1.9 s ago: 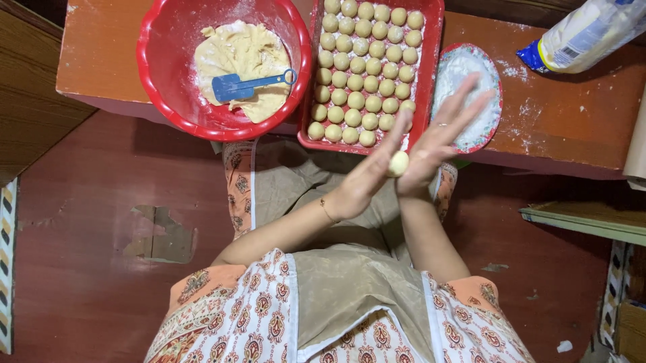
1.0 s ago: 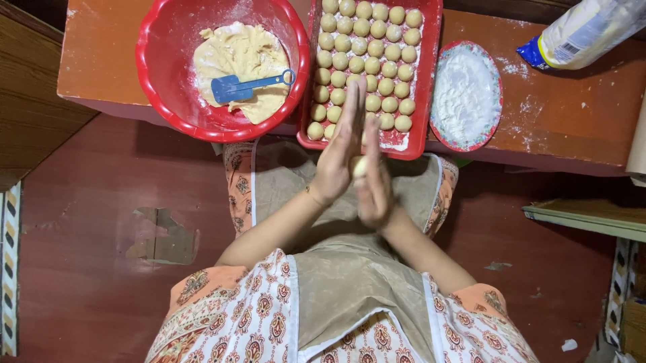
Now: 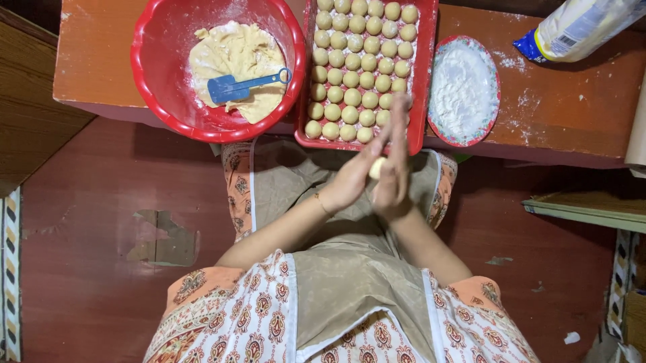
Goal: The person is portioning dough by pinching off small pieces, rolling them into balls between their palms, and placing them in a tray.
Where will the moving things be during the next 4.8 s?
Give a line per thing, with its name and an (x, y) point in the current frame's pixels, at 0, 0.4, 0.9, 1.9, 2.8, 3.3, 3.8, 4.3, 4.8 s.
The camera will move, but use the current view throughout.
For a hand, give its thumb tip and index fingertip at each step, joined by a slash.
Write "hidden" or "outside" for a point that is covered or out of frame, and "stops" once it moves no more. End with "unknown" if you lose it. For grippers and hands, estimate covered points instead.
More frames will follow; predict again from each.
smooth dough ball: (378, 168) (371, 166) (363, 157) (360, 168) (374, 159) (391, 135) (389, 135) (388, 139) (383, 129)
left hand: (384, 141)/(397, 119) (372, 137)/(388, 126) (368, 122)/(386, 108) (349, 119)/(389, 135) (335, 119)/(372, 126) (314, 124)/(345, 122) (316, 124)/(346, 123) (318, 124)/(349, 125) (333, 122)/(338, 123)
right hand: (386, 159)/(400, 100) (376, 167)/(388, 108) (335, 186)/(386, 104) (356, 188)/(361, 154) (368, 170)/(372, 145) (383, 140)/(394, 127) (383, 141)/(394, 130) (390, 144)/(394, 133) (389, 130)/(392, 129)

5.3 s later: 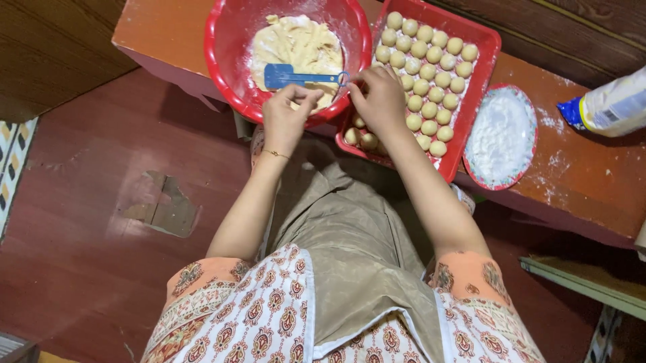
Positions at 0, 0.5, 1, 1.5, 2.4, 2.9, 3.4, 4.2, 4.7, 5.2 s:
blue spatula: (297, 77) (300, 46) (304, 37) (306, 35) (308, 36) (309, 39) (304, 62) (300, 87) (312, 52) (309, 73)
left hand: (318, 95)/(313, 100) (286, 82)/(280, 80) (298, 93)/(277, 77) (296, 90)/(288, 83) (291, 87)/(286, 84) (313, 99)/(287, 94) (291, 85)/(277, 76) (304, 59)/(281, 81) (289, 86)/(284, 82) (289, 86)/(279, 76)
right hand: (351, 86)/(354, 82) (326, 69)/(330, 62) (327, 71)/(332, 62) (327, 68)/(334, 60) (329, 69)/(336, 62) (328, 71)/(335, 64) (336, 70)/(333, 67) (330, 79)/(328, 81) (341, 72)/(338, 66) (336, 77)/(333, 75)

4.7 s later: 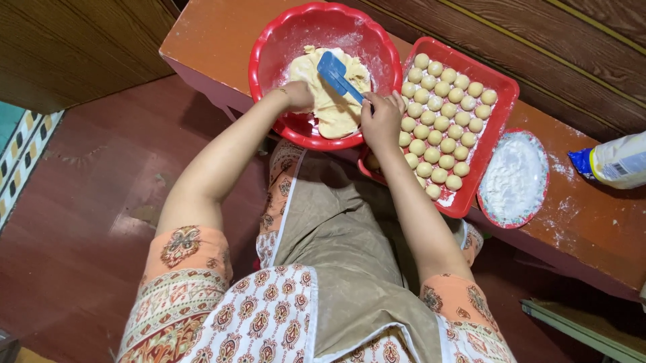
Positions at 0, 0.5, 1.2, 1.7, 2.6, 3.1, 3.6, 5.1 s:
blue spatula: (340, 81) (334, 99) (320, 93) stops
small piece of dough: hidden hidden (325, 94) (414, 137) (442, 177) (438, 180) (438, 182) (435, 196)
left hand: (313, 108)/(307, 104) (312, 108)/(303, 97) (335, 73)/(342, 78) (414, 127)/(426, 114) (441, 178)/(443, 166) (442, 191)/(443, 173) (434, 182)/(437, 173) (437, 170)/(454, 174)
right hand: (365, 101)/(363, 96) (360, 106)/(356, 103) (358, 109)/(364, 86) (406, 144)/(427, 134) (446, 187)/(454, 180) (428, 187)/(453, 174) (434, 190)/(447, 180) (465, 181)/(476, 154)

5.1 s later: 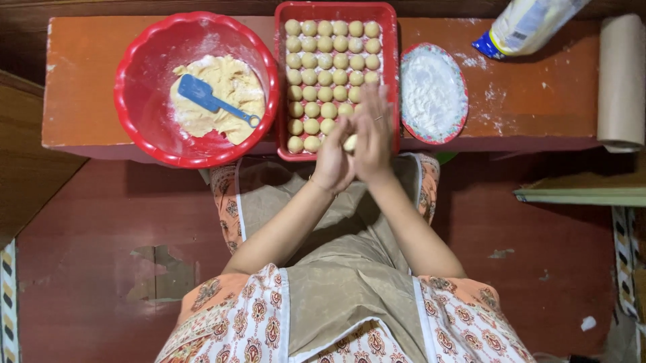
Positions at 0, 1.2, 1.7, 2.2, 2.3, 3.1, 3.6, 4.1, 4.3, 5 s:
small piece of dough: (350, 143) (380, 123) (401, 118) (397, 107) (391, 110) hidden hidden hidden hidden (400, 108)
left hand: (342, 119)/(361, 115) (378, 114)/(412, 101) (401, 110)/(428, 101) (398, 97)/(424, 84) (394, 101)/(416, 84) (426, 112)/(418, 104) (412, 97)/(414, 102) (441, 112)/(420, 99) (441, 115)/(420, 100) (403, 88)/(411, 86)
right hand: (363, 117)/(360, 88) (440, 106)/(440, 98) (428, 105)/(432, 84) (410, 129)/(411, 109) (418, 128)/(417, 121) (419, 123)/(425, 109) (421, 137)/(422, 134) (456, 100)/(440, 110) (447, 108)/(443, 110) (439, 117)/(443, 113)

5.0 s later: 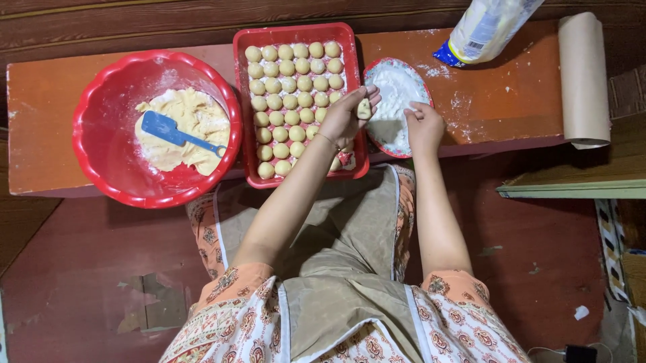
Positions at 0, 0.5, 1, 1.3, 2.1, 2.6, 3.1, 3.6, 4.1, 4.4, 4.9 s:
small piece of dough: (363, 109) (329, 128) (302, 143) (294, 152) (300, 157) (293, 160) (298, 154) (298, 154) (299, 153) (301, 155) (306, 147)
left hand: (362, 89)/(372, 86) (316, 117)/(325, 109) (296, 143)/(295, 139) (294, 148)/(290, 144) (293, 148)/(294, 150) (294, 148)/(292, 146) (297, 152)/(293, 149) (291, 151)/(292, 145) (292, 148)/(291, 140) (288, 144)/(290, 141) (296, 150)/(288, 131)
right hand: (404, 113)/(408, 108) (326, 140)/(330, 123) (309, 140)/(312, 130) (301, 151)/(303, 129) (304, 153)/(305, 142) (304, 153)/(296, 137) (310, 141)/(307, 137) (311, 141)/(311, 134) (315, 138)/(312, 130) (312, 144)/(313, 137) (322, 131)/(325, 125)

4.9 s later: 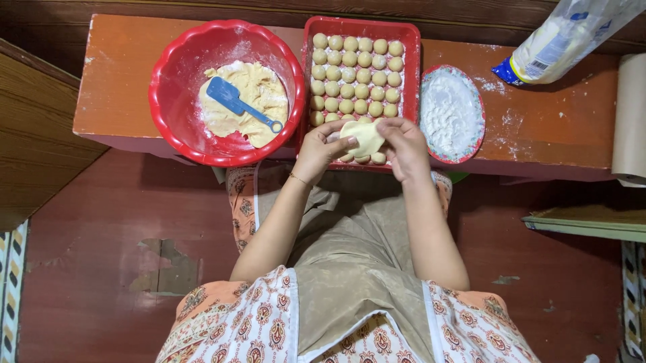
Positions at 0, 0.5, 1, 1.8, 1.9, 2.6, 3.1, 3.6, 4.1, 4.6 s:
left hand: (355, 138)/(348, 121) (354, 130)/(350, 121) (356, 130)/(344, 120) (357, 134)/(356, 131) (354, 133)/(354, 132) (355, 135)/(357, 131) (363, 141)/(369, 132) (355, 140)/(359, 136) (359, 138)/(370, 130) (342, 115)/(357, 101)
right hand: (381, 127)/(384, 122) (367, 142)/(371, 129) (366, 130)/(379, 125) (367, 138)/(373, 133) (365, 143)/(362, 138) (367, 147)/(369, 135) (362, 148)/(370, 128) (355, 149)/(366, 130) (361, 127)/(372, 103) (339, 159)/(333, 129)

